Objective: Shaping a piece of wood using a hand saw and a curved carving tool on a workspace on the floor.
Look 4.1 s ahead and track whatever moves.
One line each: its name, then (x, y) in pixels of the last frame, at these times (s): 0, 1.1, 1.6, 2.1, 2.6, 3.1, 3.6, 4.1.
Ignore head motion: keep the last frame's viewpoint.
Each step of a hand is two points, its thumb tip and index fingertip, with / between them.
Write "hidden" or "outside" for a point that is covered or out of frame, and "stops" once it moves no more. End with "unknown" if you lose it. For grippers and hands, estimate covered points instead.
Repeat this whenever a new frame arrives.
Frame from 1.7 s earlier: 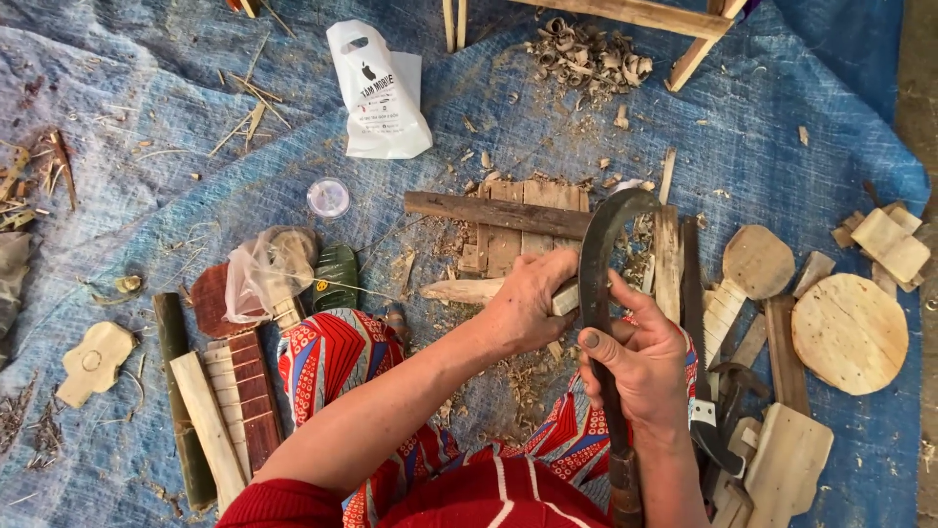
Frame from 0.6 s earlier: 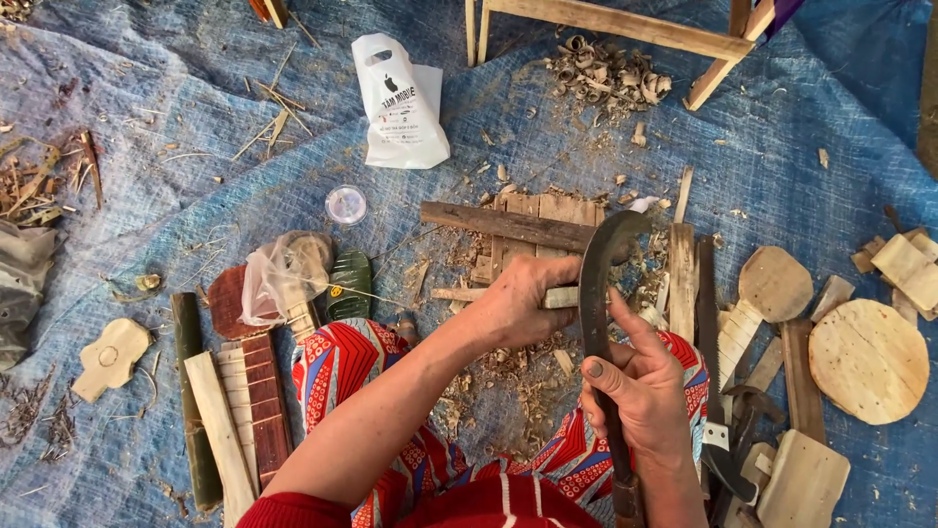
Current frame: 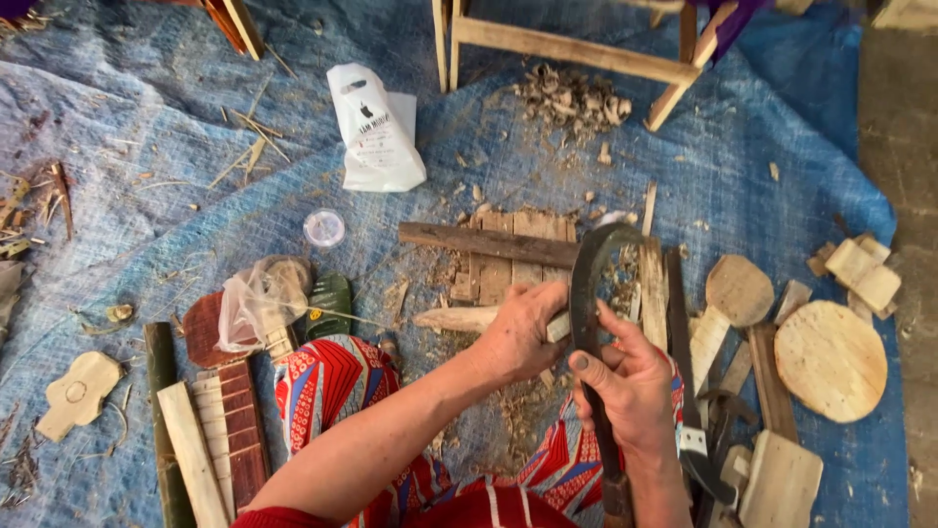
curved billhook knife with wooden handle: (589, 378) (603, 380) (615, 376) (581, 378) (593, 376) (599, 374) (585, 380) (581, 381)
long tapered wooden plank: (498, 321) (507, 318) (509, 310) (509, 308) (503, 307) (504, 312) (498, 300) (496, 304)
left hand: (573, 341)/(587, 319) (578, 340)/(598, 294) (571, 322)/(580, 300) (561, 335)/(592, 299) (566, 329)/(573, 314) (580, 336)/(587, 320) (562, 342)/(572, 309) (560, 345)/(570, 311)
right hand: (578, 362)/(594, 304) (584, 357)/(608, 303) (605, 366)/(618, 299) (573, 386)/(602, 296) (583, 380)/(598, 301) (587, 367)/(609, 309) (577, 380)/(587, 304) (566, 380)/(580, 315)

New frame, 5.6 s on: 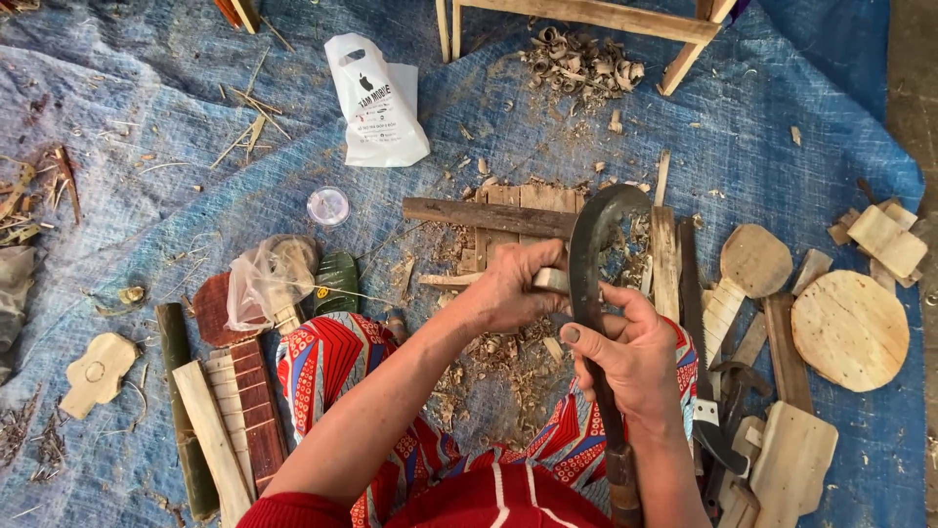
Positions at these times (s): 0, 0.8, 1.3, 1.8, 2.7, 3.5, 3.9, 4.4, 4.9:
curved billhook knife with wooden handle: (595, 349) (601, 350) (599, 353) (602, 351) (629, 346) (598, 356) (600, 353) (604, 354) (599, 361)
left hand: (573, 308)/(569, 284) (587, 315)/(578, 284) (584, 323)/(576, 288) (587, 325)/(576, 296) (594, 318)/(582, 291) (579, 311)/(574, 285) (583, 318)/(577, 291) (592, 317)/(583, 295) (587, 300)/(576, 273)
right hand: (568, 330)/(589, 297) (582, 328)/(597, 297) (582, 340)/(590, 293) (588, 335)/(594, 292) (617, 327)/(617, 295) (588, 354)/(594, 279) (588, 343)/(596, 293) (590, 328)/(603, 306) (585, 333)/(595, 279)

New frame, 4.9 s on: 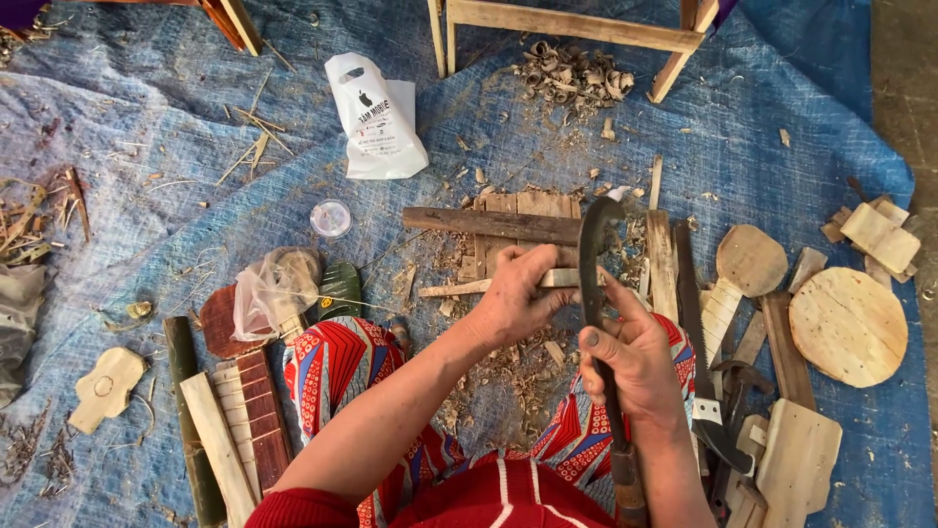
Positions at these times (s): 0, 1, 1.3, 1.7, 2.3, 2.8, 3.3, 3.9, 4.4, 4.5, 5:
curved billhook knife with wooden handle: (598, 355) (569, 355) (578, 349) (659, 361) (594, 344) (548, 357) (665, 380) (587, 425) (565, 428) (562, 423) (565, 416)
long tapered wooden plank: (510, 283) (489, 270) (491, 276) (503, 282) (497, 281) (498, 279) (428, 222) (420, 198) (438, 177) (420, 189) (407, 183)
left hand: (586, 297)/(574, 271) (546, 302)/(545, 278) (555, 311)/(554, 284) (563, 299)/(567, 275) (563, 299)/(560, 271) (563, 294)/(573, 239) (410, 171)/(401, 143) (296, 78)/(351, 108) (305, 79)/(387, 74) (242, 113)/(340, 40) (357, 121)/(272, 64)
right hand: (584, 328)/(593, 276) (559, 356)/(568, 284) (566, 336)/(576, 288) (668, 323)/(664, 258) (591, 327)/(591, 268) (536, 363)/(558, 278) (686, 349)/(644, 312) (555, 385)/(561, 367) (537, 389)/(540, 375) stops

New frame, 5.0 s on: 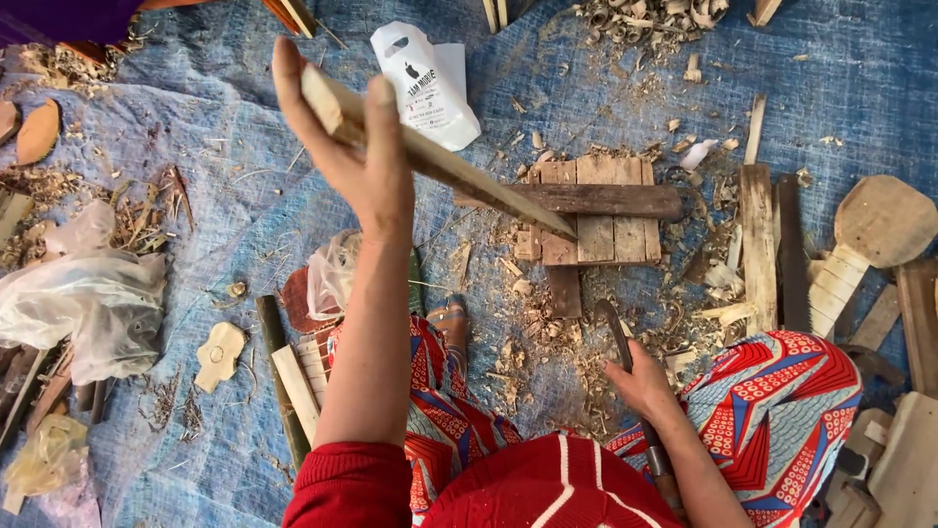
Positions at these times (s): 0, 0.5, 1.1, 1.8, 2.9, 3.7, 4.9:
curved billhook knife with wooden handle: (639, 399) (638, 405) (627, 403) (616, 365) (587, 352) (632, 410) (588, 280)
long tapered wooden plank: (432, 158) (376, 154) (469, 188) (466, 171) (435, 182) (504, 111) (526, 115)
left hand: (376, 97)/(280, 49) (306, 88)/(281, 62) (480, 157)/(471, 131) (496, 116)/(452, 89) (452, 115)/(355, 57) (419, 37)/outside (383, 96)/(446, 19)
right hand: (603, 362)/(613, 358) (603, 365)/(611, 365) (596, 386)/(605, 336) (588, 324)/(590, 329) (596, 371)/(590, 345) (630, 391)/(629, 365) (572, 259)/(566, 261)

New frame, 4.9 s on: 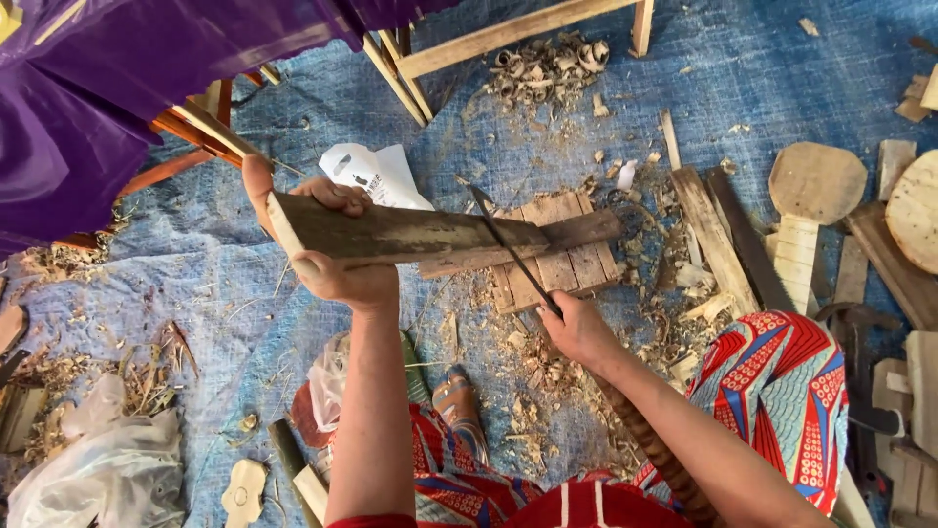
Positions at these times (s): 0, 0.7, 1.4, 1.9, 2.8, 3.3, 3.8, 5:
long tapered wooden plank: (403, 235) (386, 232) (381, 229) (381, 226) (389, 222) (380, 222) (386, 218) (385, 226)
left hand: (265, 271)/(314, 185) (228, 264)/(280, 185) (230, 254)/(259, 167) (250, 251)/(223, 155) (267, 233)/(232, 147) (230, 230)/(237, 154) (275, 187)/(211, 149) (278, 190)/(213, 150)
right hand: (542, 308)/(539, 310) (537, 303)/(529, 298) (531, 305)/(532, 321) (549, 303)/(544, 304) (555, 302)/(551, 309) (541, 303)/(539, 289) (562, 343)/(573, 338) (566, 343)/(577, 340)

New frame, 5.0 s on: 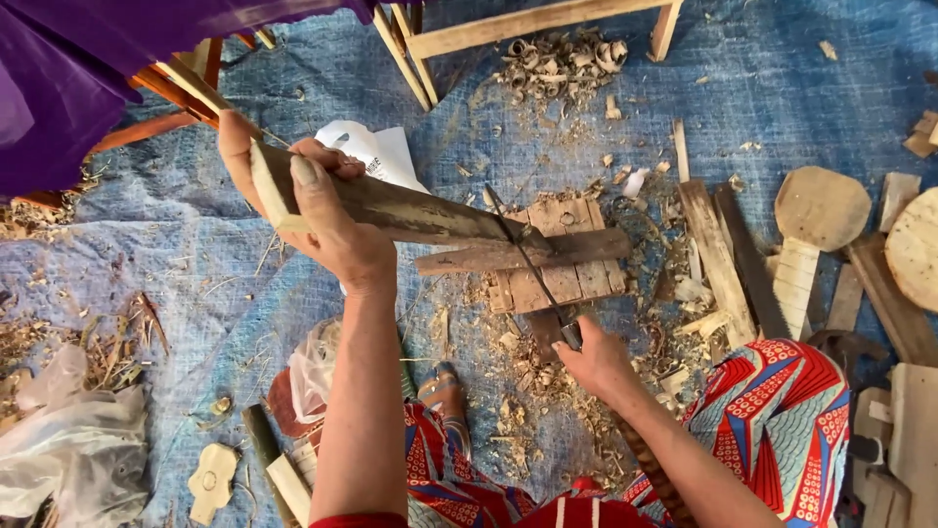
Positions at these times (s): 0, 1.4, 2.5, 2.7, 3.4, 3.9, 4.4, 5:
long tapered wooden plank: (402, 213) (410, 211) (410, 196) (407, 199) (411, 196) (420, 208) (433, 221) (416, 224)
left hand: (296, 165)/(228, 116) (319, 161)/(241, 129) (319, 151)/(236, 102) (316, 157)/(238, 113) (331, 141)/(243, 108) (368, 158)/(281, 115) (383, 181)/(308, 140) (364, 179)/(282, 146)
right hand: (562, 346)/(573, 343) (559, 340)/(568, 335) (560, 344)/(568, 342) (560, 341)/(569, 339) (565, 335)/(570, 333) (563, 364)/(571, 362) (557, 365)/(566, 360) (547, 350)/(557, 341)

